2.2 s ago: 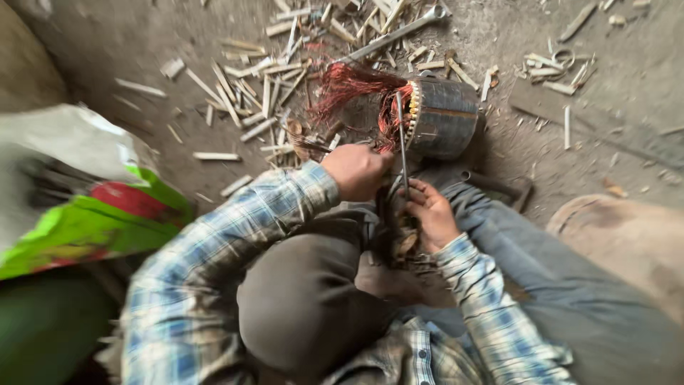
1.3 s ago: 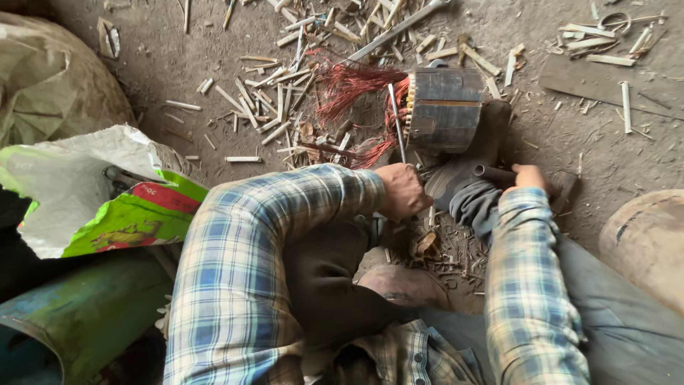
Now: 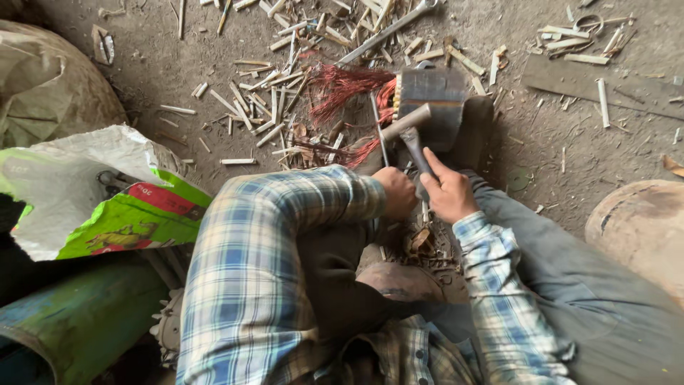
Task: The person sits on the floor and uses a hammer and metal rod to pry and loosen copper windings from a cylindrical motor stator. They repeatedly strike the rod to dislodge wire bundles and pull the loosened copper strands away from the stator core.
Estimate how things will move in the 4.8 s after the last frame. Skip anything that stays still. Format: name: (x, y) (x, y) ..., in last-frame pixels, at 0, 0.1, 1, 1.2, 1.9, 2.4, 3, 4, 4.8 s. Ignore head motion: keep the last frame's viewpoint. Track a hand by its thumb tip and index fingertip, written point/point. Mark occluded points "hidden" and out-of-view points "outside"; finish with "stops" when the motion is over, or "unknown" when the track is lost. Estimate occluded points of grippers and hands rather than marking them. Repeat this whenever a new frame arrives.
cylindrical motor stator with copper windings: (430, 107) (430, 107) (423, 117) (427, 110) (433, 92) (429, 93) (423, 114) (463, 134) (463, 134)
hammer with metal pipe handle: (418, 150) (433, 153) (470, 147) (469, 150) (504, 161) (512, 161) (512, 161) (510, 146) (528, 148)
thin metal rod: (382, 144) (386, 143) (382, 148) (405, 151) (409, 135) (405, 154) (416, 173) (437, 125) (438, 149)
left hand: (409, 206)/(399, 201) (407, 205)/(397, 199) (405, 211)/(398, 202) (443, 207)/(440, 196) (434, 203)/(433, 192) (457, 207)/(470, 191) (464, 223)/(465, 216) (463, 120)/(450, 122) (464, 136)/(447, 143)
right hand: (429, 173)/(433, 146) (443, 173)/(448, 145) (463, 169)/(487, 139) (460, 168)/(476, 143) (494, 171)/(523, 142) (396, 114)/(436, 66) (421, 138)/(434, 89) (475, 150)/(497, 140) (491, 163)/(529, 153)

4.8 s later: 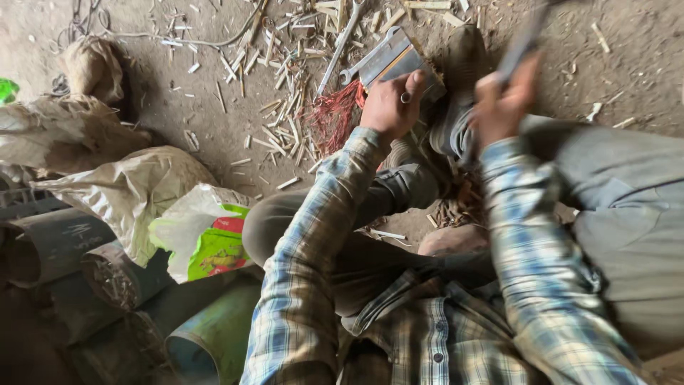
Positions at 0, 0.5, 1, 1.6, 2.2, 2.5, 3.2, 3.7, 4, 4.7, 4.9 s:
hammer with metal pipe handle: (517, 49) (588, 42) (488, 58) (477, 52) (387, 142) (427, 64) (433, 84) (369, 138) (425, 67) (437, 73) (491, 82)
thin metal rod: (405, 98) (403, 103) (393, 109) (386, 107) (364, 110) (328, 113) (356, 132) (344, 138) (343, 137) (293, 130) (321, 112)
left hand: (417, 75)/(417, 89) (423, 78)/(424, 86) (417, 83)/(413, 97) (408, 82)/(403, 96) (383, 84)/(385, 94) (343, 88)/(347, 112) (374, 110)/(372, 121) (357, 111)/(361, 124) (355, 113)/(356, 131) (292, 108)/(302, 124) (321, 97)/(326, 102)
right hand: (493, 85)/(539, 52) (559, 32)/(612, 15) (476, 70)/(514, 39) (457, 82)/(487, 43) (391, 157)/(379, 123) (420, 99)/(436, 58) (426, 102)/(459, 57) (377, 159)/(365, 120) (413, 110)/(422, 71) (433, 100)/(448, 58) (484, 84)/(497, 69)

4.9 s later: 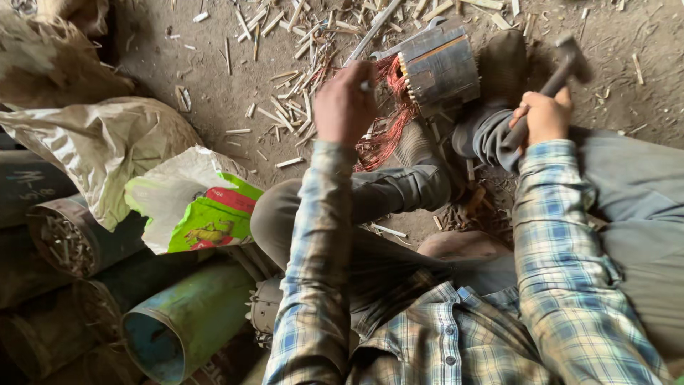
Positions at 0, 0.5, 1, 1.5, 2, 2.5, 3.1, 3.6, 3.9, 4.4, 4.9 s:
hammer with metal pipe handle: (552, 87) (523, 110) (528, 114) (469, 134) (469, 134) (469, 134) (469, 134) (469, 134) (469, 134) hidden hidden
thin metal rod: (363, 87) (339, 132) (326, 116) (473, 134) (477, 66) (464, 98) (468, 83) (433, 85) (447, 81) (444, 80) (418, 89)
left hand: (369, 69)/(370, 76) (387, 109)/(395, 107) (379, 74)/(383, 79) (538, 212)/(526, 209) (565, 188)/(565, 170) (612, 191)/(597, 181) (520, 138)/(521, 130) (485, 114)/(477, 87) (483, 109)/(477, 82) (476, 103)/(467, 78) (476, 114)/(471, 76)
right hand: (527, 91)/(542, 79) (522, 86)/(516, 96) (531, 89)/(526, 96) (511, 127)/(509, 112) (494, 94)/(489, 78) (484, 104)/(477, 96) (492, 88)/(483, 81) (454, 90)/(441, 78) (474, 80)/(477, 75) (462, 84)/(468, 80) (473, 83)/(481, 66)

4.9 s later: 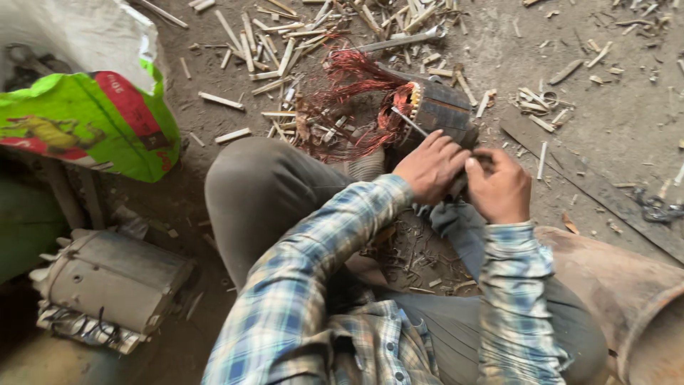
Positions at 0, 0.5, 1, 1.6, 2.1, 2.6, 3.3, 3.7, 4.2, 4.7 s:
hammer with metal pipe handle: hidden hidden hidden (488, 176) (395, 134) (397, 141) (394, 132) (473, 152) (393, 126) (485, 171)
thin metal rod: (419, 129) (407, 121) (397, 124) (408, 140) (406, 147) (401, 152) (390, 146) (391, 143) (385, 140) (427, 164)
left hand: (449, 177)/(466, 150) (440, 174)/(440, 167) (428, 174)/(425, 168) (464, 189)/(439, 186) (465, 182)/(436, 183) (453, 174)/(439, 182) (445, 182)/(431, 186) (448, 178)/(429, 183) (461, 186)/(443, 186) (471, 235)/(466, 220)
right hand: (469, 157)/(477, 148) (462, 162)/(459, 152) (447, 160)/(473, 155) (477, 180)/(526, 166) (416, 160)/(449, 150) (427, 161)/(457, 147) (415, 160)/(440, 144) (443, 164)/(464, 150) (414, 154)/(434, 143) (461, 175)/(471, 171)

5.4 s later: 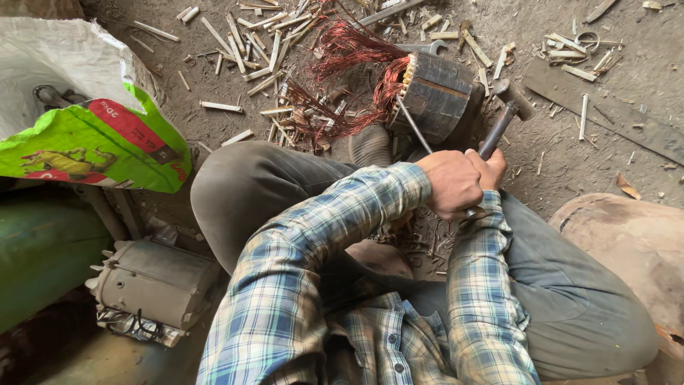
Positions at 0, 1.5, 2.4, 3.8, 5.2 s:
hammer with metal pipe handle: (495, 135) (492, 127) (492, 136) (496, 153) (392, 98)
thin metal rod: (422, 139) (427, 128) (409, 125) (411, 110) (400, 116)
left hand: (466, 214)/(448, 196) (479, 196)/(482, 174) (420, 201)/(414, 187) (436, 169)/(426, 167) (465, 121)/(448, 125)
right hand: (468, 145)/(480, 141) (467, 149)/(476, 141) (465, 156)/(477, 145) (466, 170)/(479, 164) (429, 109)/(413, 100)

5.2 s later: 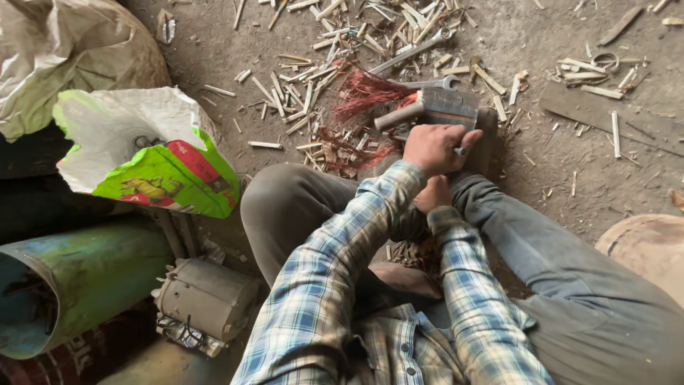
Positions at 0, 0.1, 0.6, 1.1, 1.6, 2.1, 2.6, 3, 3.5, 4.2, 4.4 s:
hammer with metal pipe handle: (408, 128) (423, 120) (400, 133) (441, 132) (514, 141) (432, 125) (513, 185) (504, 184) (504, 188) (477, 179) hidden
thin metal rod: (415, 143) (414, 140) (414, 153) (407, 145) (409, 146) (377, 131) (322, 144) (322, 155) (329, 154) (449, 190) (482, 163)
left hand: (476, 143)/(460, 148) (477, 149)/(464, 149) (454, 163)/(452, 154) (458, 167)/(458, 159) (462, 172)/(449, 172) (438, 134)/(415, 145) (393, 127)/(387, 124) (380, 155)/(375, 159) (389, 160)/(383, 163) (474, 272)/(466, 258) (456, 256)/(470, 239)
right hand: (442, 136)/(428, 129) (463, 136)/(435, 135) (420, 149)/(434, 122) (436, 156)/(460, 125) (485, 155)/(516, 136) (419, 163)/(431, 144) (511, 164)/(507, 166) (506, 165)/(503, 167) (505, 170)/(506, 172) (473, 199)/(450, 199) (490, 191)/(479, 177)

